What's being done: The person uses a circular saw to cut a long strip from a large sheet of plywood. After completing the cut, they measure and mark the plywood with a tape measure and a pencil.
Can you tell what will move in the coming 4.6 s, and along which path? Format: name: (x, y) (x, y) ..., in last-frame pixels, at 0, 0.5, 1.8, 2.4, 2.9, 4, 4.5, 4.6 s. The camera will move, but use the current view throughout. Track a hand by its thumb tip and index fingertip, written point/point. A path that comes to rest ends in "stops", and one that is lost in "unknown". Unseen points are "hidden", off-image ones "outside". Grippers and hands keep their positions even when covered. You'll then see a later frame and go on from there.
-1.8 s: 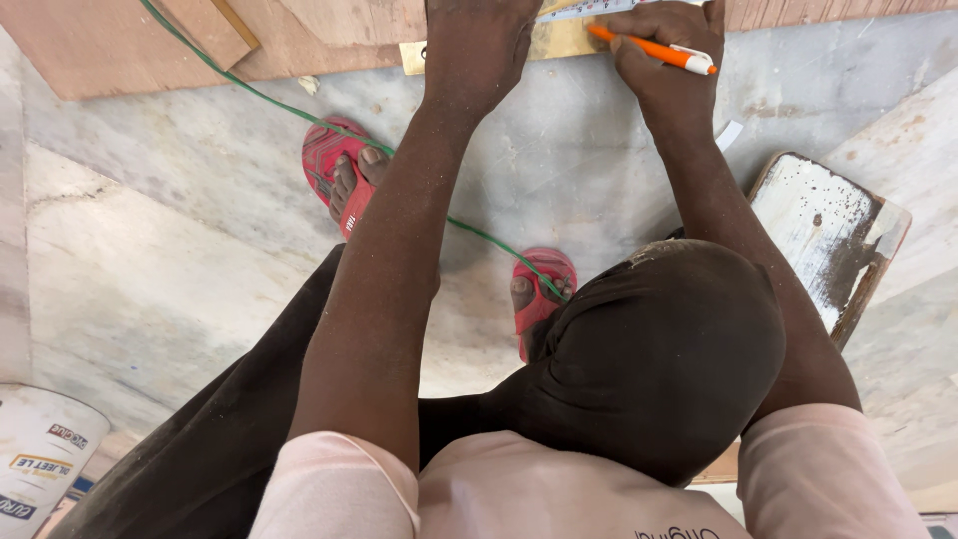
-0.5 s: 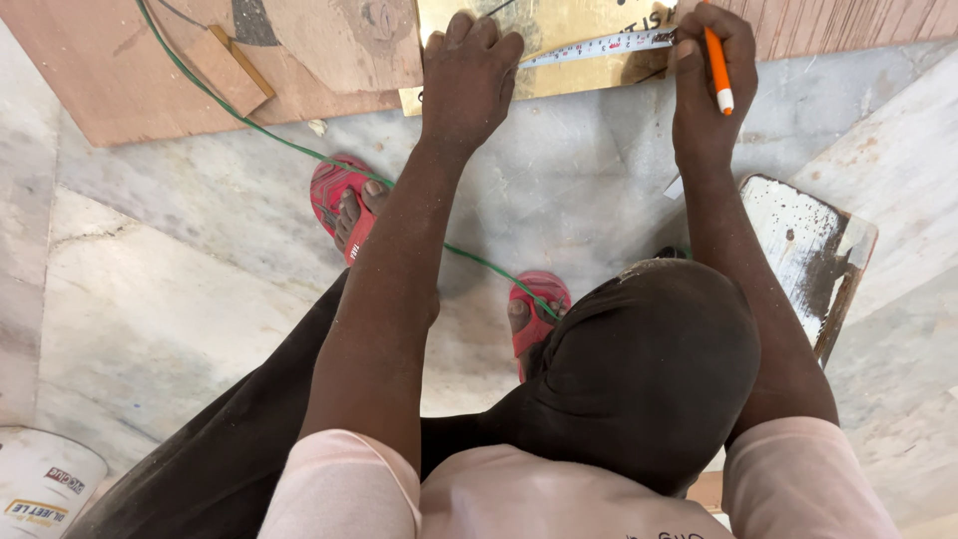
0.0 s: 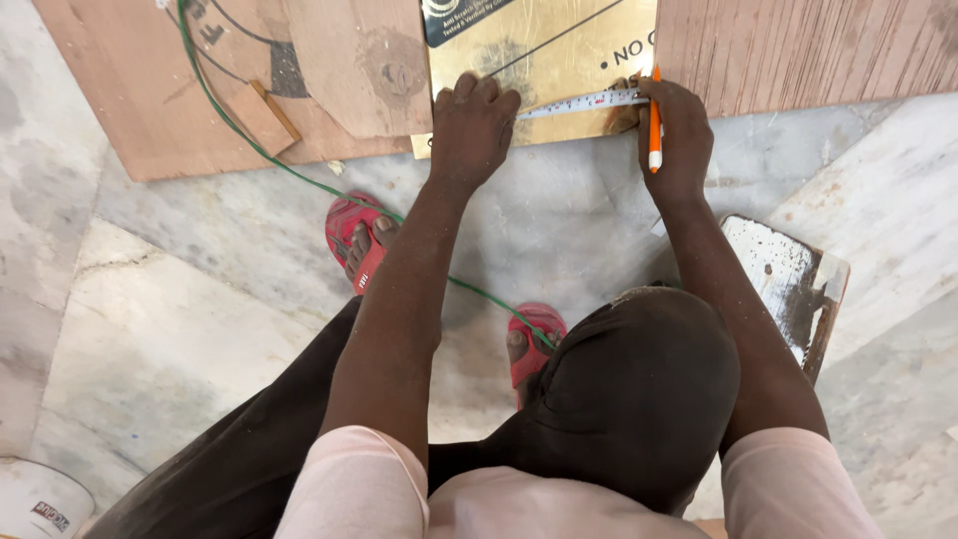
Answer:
orange and white pen: (654, 123) (644, 114) (591, 77) outside (600, 125) hidden hidden hidden
blue tape measure: (617, 97) (612, 95) (566, 72) outside hidden hidden hidden hidden
left hand: (510, 115)/(510, 110) (510, 111)/(510, 106) outside (516, 62)/outside (510, 106)/outside stops
right hand: (648, 111)/(644, 84) (648, 108)/(638, 83) (571, 94)/(580, 27) (527, 18)/outside (611, 59)/(584, 31) unknown

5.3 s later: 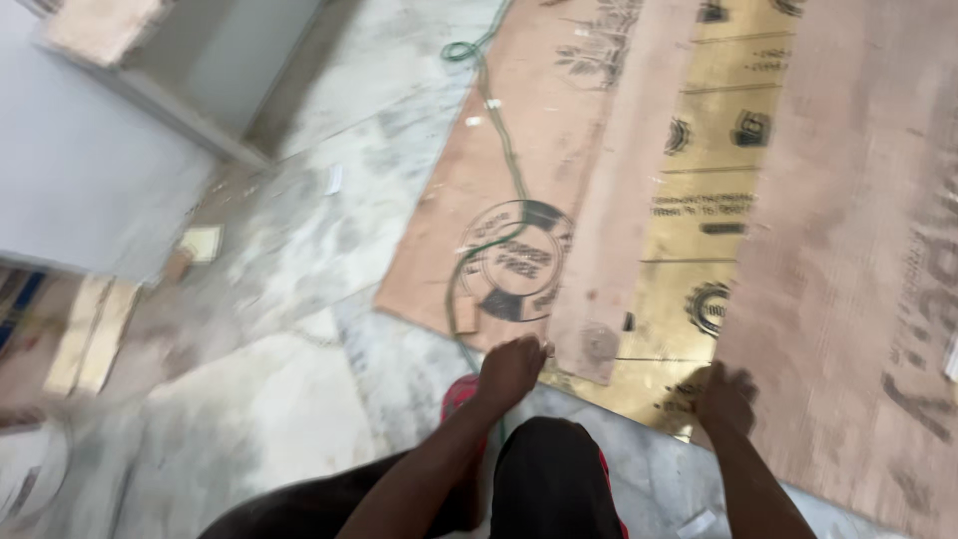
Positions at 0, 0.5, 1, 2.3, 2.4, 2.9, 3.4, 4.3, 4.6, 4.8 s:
left hand: (544, 359)/(536, 360) (529, 358)/(515, 306) (567, 286)/(609, 306) (576, 328)/(618, 328) (580, 335)/(625, 345) (564, 334)/(618, 378) (548, 326)/(611, 338) (560, 331)/(588, 309) (547, 297)/(601, 310) (544, 294)/(584, 295)
right hand: (696, 389)/(715, 357) (662, 379)/(672, 372) (565, 319)/(564, 288) (586, 384)/(621, 325) (583, 387)/(631, 328) (571, 401)/(615, 331) (588, 378)/(609, 324) (543, 384)/(581, 324) (582, 350)/(616, 329) (555, 368)/(568, 354)

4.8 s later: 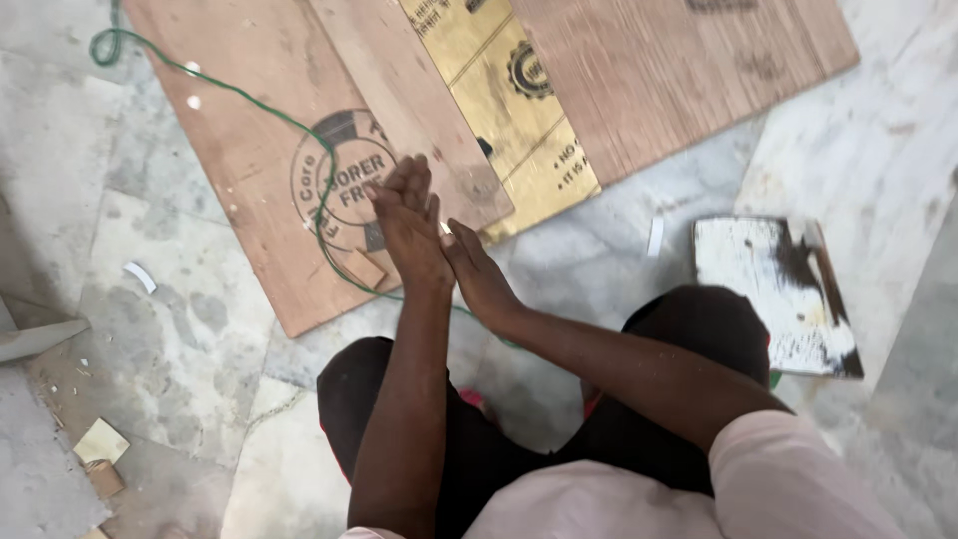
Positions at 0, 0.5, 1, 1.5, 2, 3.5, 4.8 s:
left hand: (370, 195)/(411, 162) (499, 176)/(493, 163) (486, 184)/(448, 135) (480, 259)/(441, 184) (480, 255)/(440, 186) (460, 258)/(442, 185) (472, 247)/(448, 184)
right hand: (450, 240)/(455, 220) (450, 320)/(451, 294) (574, 364)/(585, 317) (688, 424)/(709, 367) (647, 433)/(640, 382) (623, 410)/(606, 367) (524, 223)/(518, 195)

